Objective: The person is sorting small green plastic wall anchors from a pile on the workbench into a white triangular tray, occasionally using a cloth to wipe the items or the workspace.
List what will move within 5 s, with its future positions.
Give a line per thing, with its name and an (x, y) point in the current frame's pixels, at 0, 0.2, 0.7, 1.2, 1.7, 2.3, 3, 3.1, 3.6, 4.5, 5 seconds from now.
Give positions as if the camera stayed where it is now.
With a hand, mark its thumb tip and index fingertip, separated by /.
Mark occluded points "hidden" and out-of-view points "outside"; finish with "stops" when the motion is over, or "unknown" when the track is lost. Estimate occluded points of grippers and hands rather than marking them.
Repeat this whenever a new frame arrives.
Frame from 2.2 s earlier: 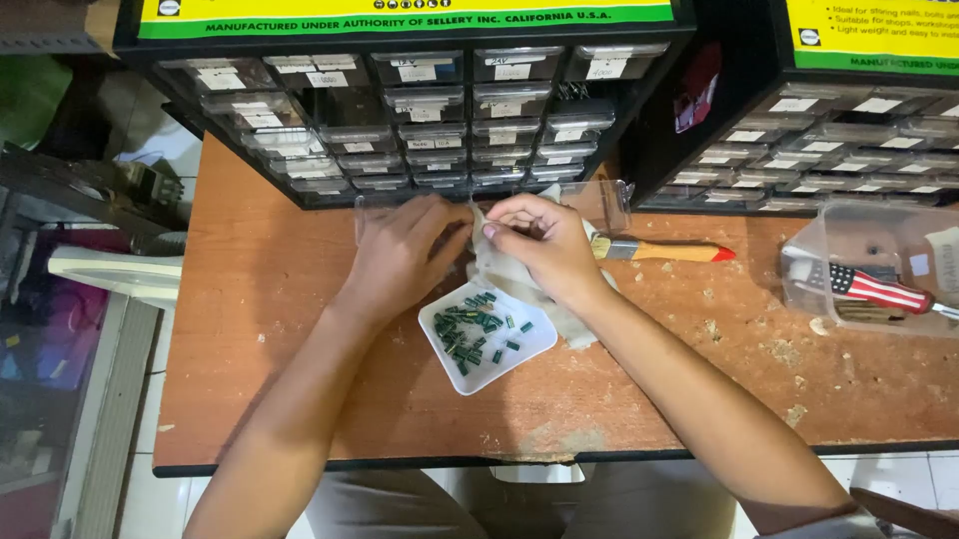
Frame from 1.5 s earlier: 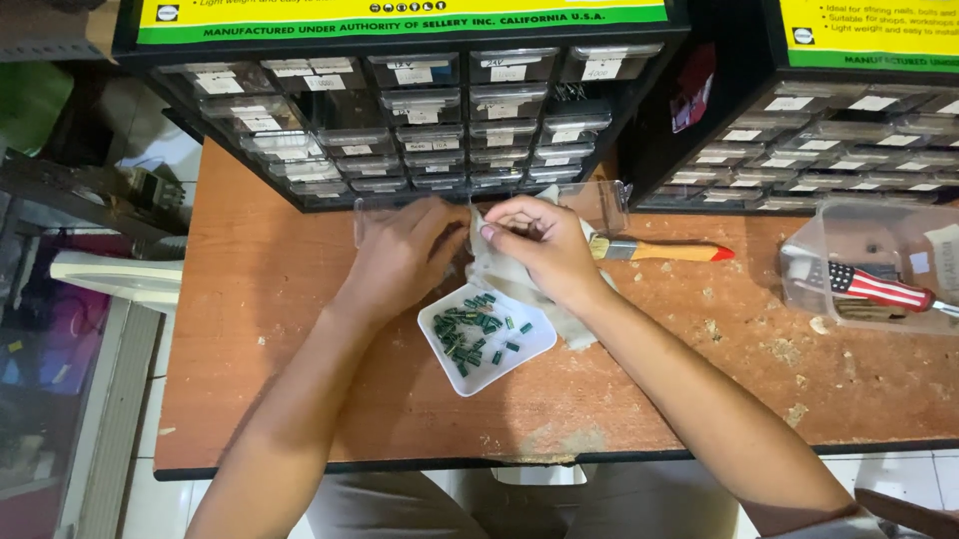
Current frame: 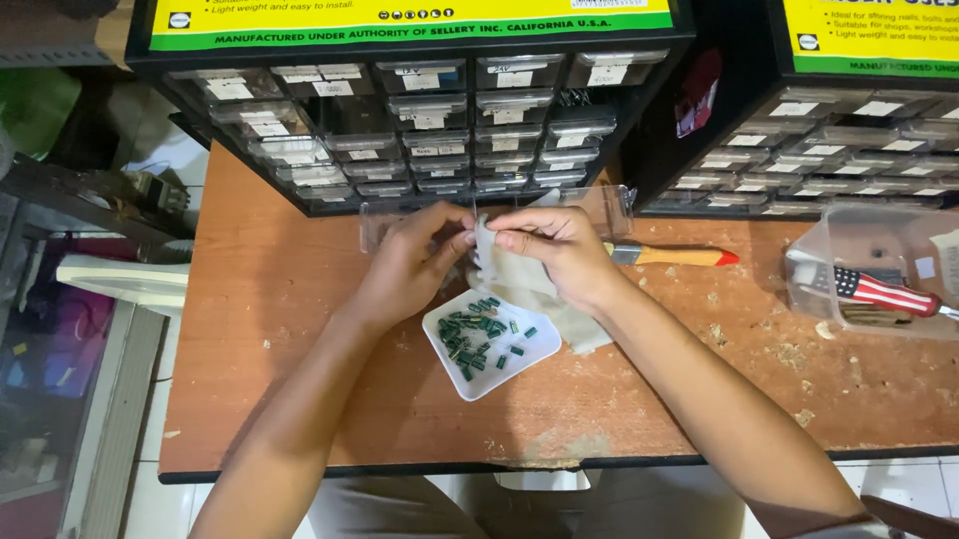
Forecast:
light grey cloth: (524, 281) (526, 280) (513, 280) (517, 279) (516, 276) (515, 280) (520, 286) (520, 277) (520, 277) (554, 259) (564, 263)
left hand: (473, 235)/(477, 223) (471, 242)/(475, 230) (471, 232)/(480, 223) (477, 232)/(476, 215) (482, 235)/(478, 213) (488, 237)/(475, 215) (481, 245)/(486, 238) (478, 241)/(477, 232) (475, 234)/(480, 226) (419, 220)/(416, 211) (484, 315)/(493, 299)
right hand: (496, 238)/(492, 222) (492, 239)/(488, 220) (487, 244)/(482, 239) (491, 237)/(491, 234) (492, 236)/(491, 232) (483, 245)/(483, 229) (493, 249)/(493, 236) (493, 231)/(495, 223) (492, 233)/(495, 213) (550, 190)/(557, 174) (578, 191)/(579, 180)

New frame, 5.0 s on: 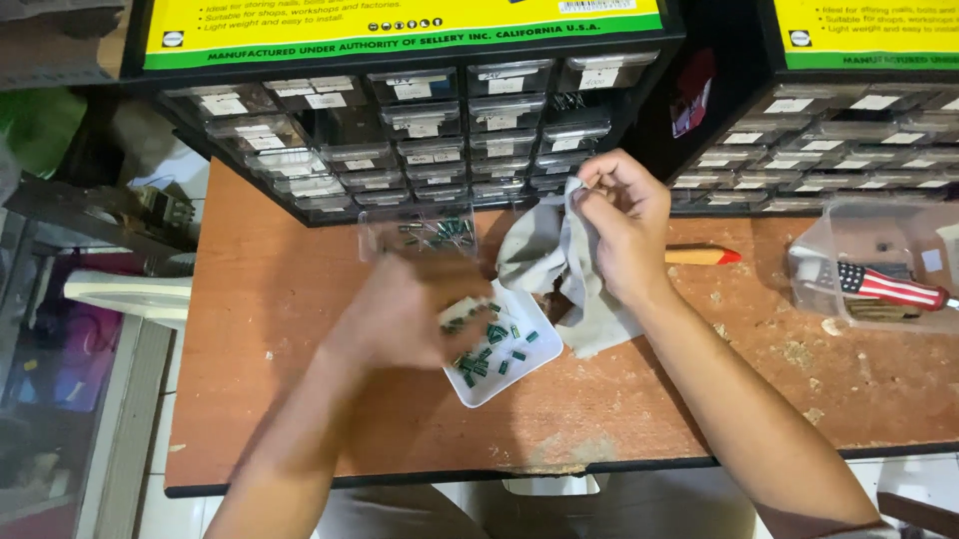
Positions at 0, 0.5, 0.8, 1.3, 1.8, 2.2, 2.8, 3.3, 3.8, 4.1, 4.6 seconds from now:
light grey cloth: (562, 266) (558, 268) (559, 268) (557, 262) (542, 270) (534, 272) (531, 277) stops
bunch of small green cylindrical parts: hidden hidden hidden (458, 207) (452, 231) (465, 238) (451, 260) (455, 262) hidden hidden hidden
left hand: (483, 321)/(491, 304) (500, 344)/(504, 343) (494, 319)/(492, 330) (452, 222)/(469, 209) (449, 227)/(462, 229) (473, 238)/(488, 238) (458, 235)/(473, 247) (468, 237)/(476, 249) (478, 242)/(491, 255) (481, 249)/(494, 270) (493, 244)/(505, 260)
right hand: (574, 194)/(575, 183) (559, 206)/(557, 196) (557, 204)/(558, 195) (550, 192)/(553, 175) (524, 216)/(523, 197) (505, 227)/(508, 202) (500, 231)/(501, 214) (495, 243)/(489, 224) (494, 240)/(484, 219) (489, 250)/(480, 231) (495, 234)/(490, 223)

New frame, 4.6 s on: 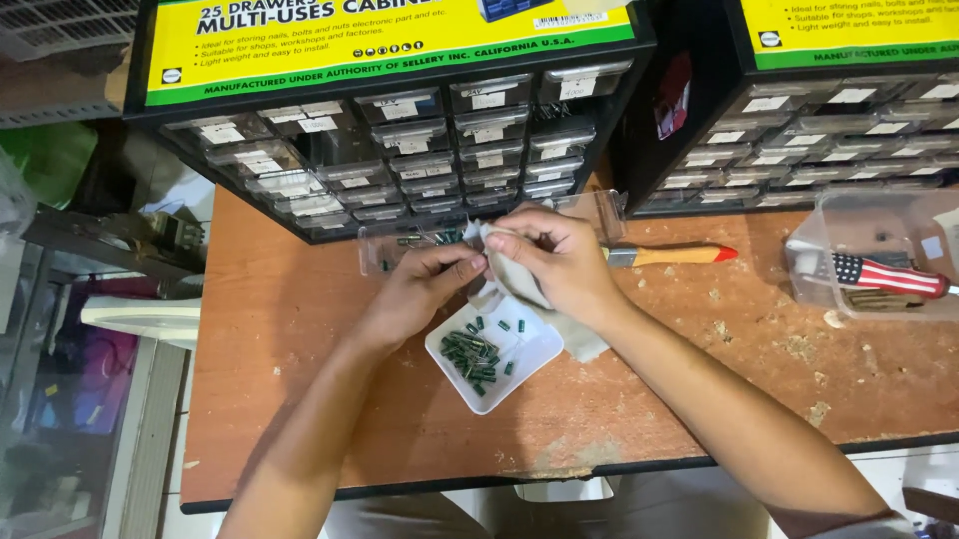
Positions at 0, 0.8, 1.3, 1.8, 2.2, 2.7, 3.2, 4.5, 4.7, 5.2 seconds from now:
left hand: (489, 252)/(502, 267) (491, 252)/(501, 267) (490, 252)/(503, 267) (496, 264)/(503, 280) (494, 276)/(501, 281) (495, 261)/(508, 276) (482, 258)/(495, 265) (478, 265)/(474, 244) (480, 262)/(471, 251) (480, 263)/(475, 254)
right hand: (490, 242)/(484, 231) (481, 250)/(479, 244) (479, 255)/(487, 258) (479, 252)/(488, 260) (484, 258)/(489, 268) (477, 255)/(480, 256) (481, 257)/(483, 254) (502, 252)/(492, 235) stops

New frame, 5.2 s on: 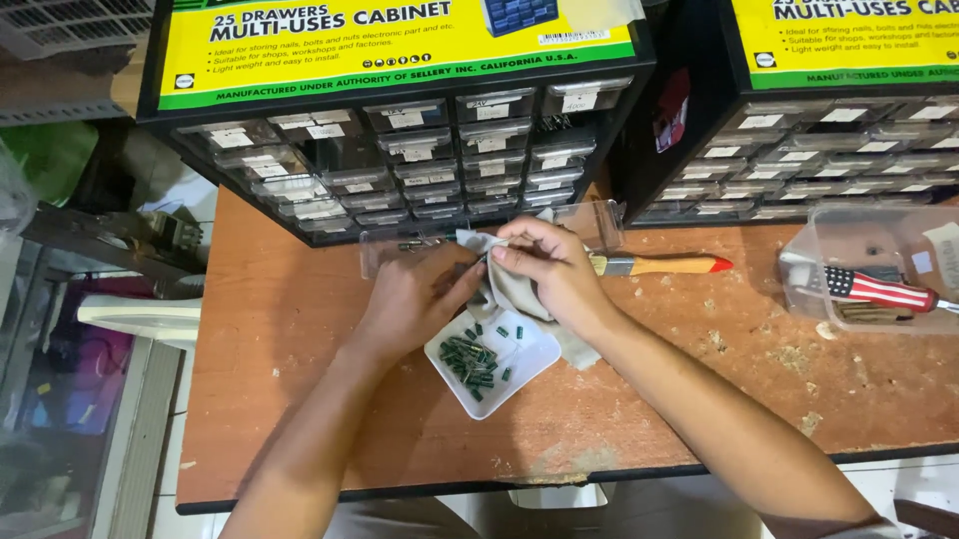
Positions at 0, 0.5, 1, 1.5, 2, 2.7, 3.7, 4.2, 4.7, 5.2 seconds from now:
light grey cloth: (521, 293) (538, 275) (532, 274) (522, 287) (516, 297) (513, 289) (509, 291) (508, 287) (507, 286) (509, 279)
bunch of small green cylindrical parts: hidden hidden hidden (459, 256) (453, 252) (441, 275) stops
left hand: (478, 270)/(473, 261) (414, 258)/(397, 255) (407, 263)/(440, 245) (452, 272)/(465, 229) (469, 270)/(478, 239) (477, 259)/(482, 244) (476, 267)/(475, 253) stops
right hand: (489, 254)/(489, 240) (528, 211)/(527, 205) (510, 226)/(514, 211) (488, 248)/(493, 225) (474, 272)/(472, 256) (492, 246)/(490, 234) (472, 265)/(481, 244) (480, 254)/(486, 243) stops

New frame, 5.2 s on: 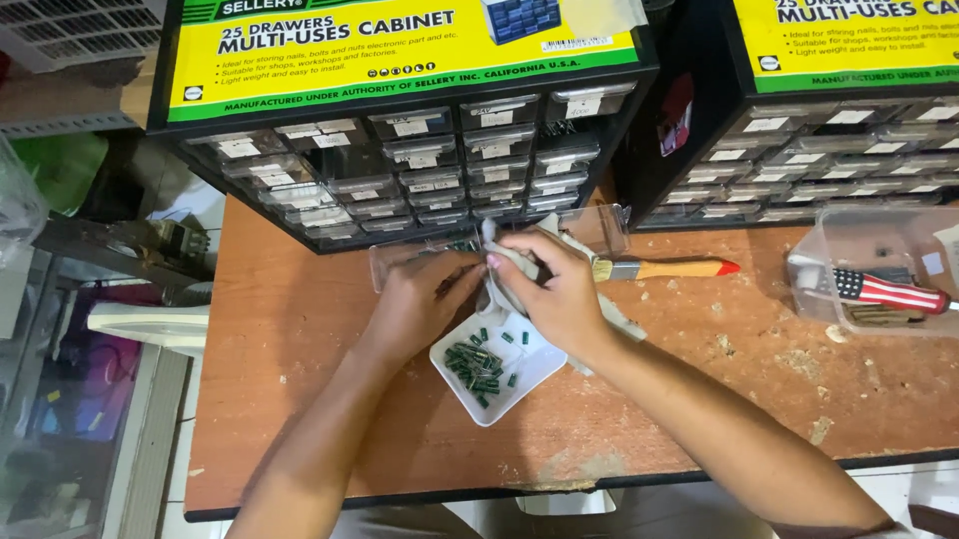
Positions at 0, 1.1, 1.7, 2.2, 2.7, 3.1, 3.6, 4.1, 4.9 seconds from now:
light grey cloth: (512, 284) (530, 300) (533, 302) (536, 296) (530, 300) (533, 301) (531, 310) (529, 309) (522, 298)
left hand: (479, 267)/(482, 258) (489, 275)/(497, 266) (477, 268)/(480, 257) (476, 262)/(474, 252) (484, 270)/(484, 263) (483, 273)/(485, 265) (482, 274)/(480, 264) (497, 279)/(490, 254) (478, 267)/(480, 254)
right hand: (488, 260)/(494, 248) (491, 266)/(490, 257) (494, 274)/(492, 260) (497, 257)/(493, 245) (491, 261)/(491, 254) (492, 263)/(486, 260) (501, 278)/(492, 275) (497, 278)/(484, 268) (492, 259)/(488, 246)

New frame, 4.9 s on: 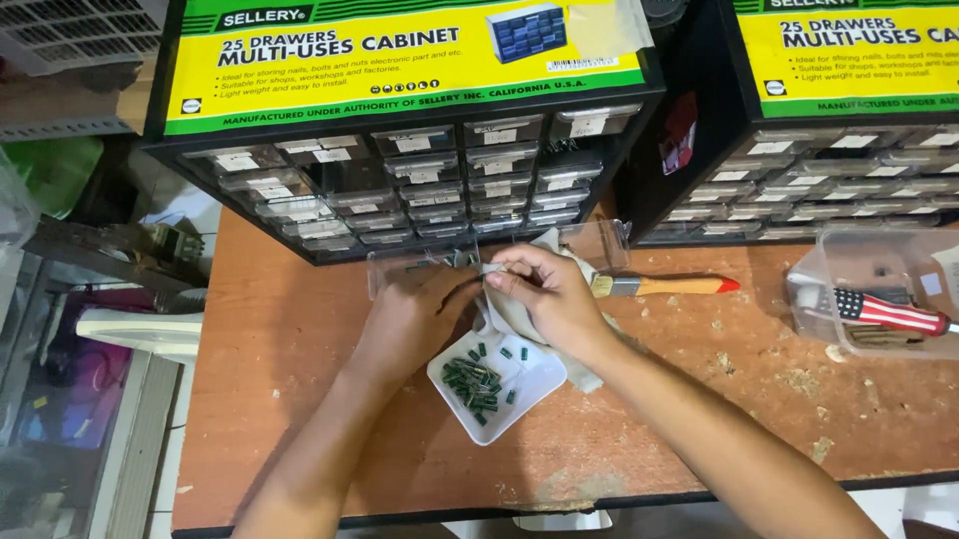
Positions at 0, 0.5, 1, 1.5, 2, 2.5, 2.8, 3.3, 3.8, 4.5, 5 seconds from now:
light grey cloth: (520, 314) (519, 304) (534, 298) (523, 316) (520, 308) (520, 315) (521, 318) (519, 316) (520, 311) (518, 312) (526, 309)
bunch of small green cylindrical parts: hidden hidden hidden (445, 282) (446, 280) (449, 280) (460, 275) (456, 269) (492, 282) (480, 272) (482, 271)
left hand: (475, 282)/(478, 268) (455, 275)/(454, 269) (424, 250)/(436, 251) (469, 278)/(474, 256) (475, 277)/(477, 259) (485, 287)/(469, 256) (481, 284)/(465, 275) (476, 266)/(476, 264) (495, 292)/(494, 293) (474, 278)/(484, 275) (476, 280)/(484, 274)
right hand: (489, 275)/(486, 261) (498, 267)/(505, 253) (520, 240)/(526, 227) (484, 287)/(480, 267) (491, 291)/(487, 265) (492, 296)/(481, 265) (491, 293)/(488, 270) (491, 293)/(487, 274) (494, 271)/(488, 257) (497, 270)/(483, 258) (500, 260)/(488, 252)

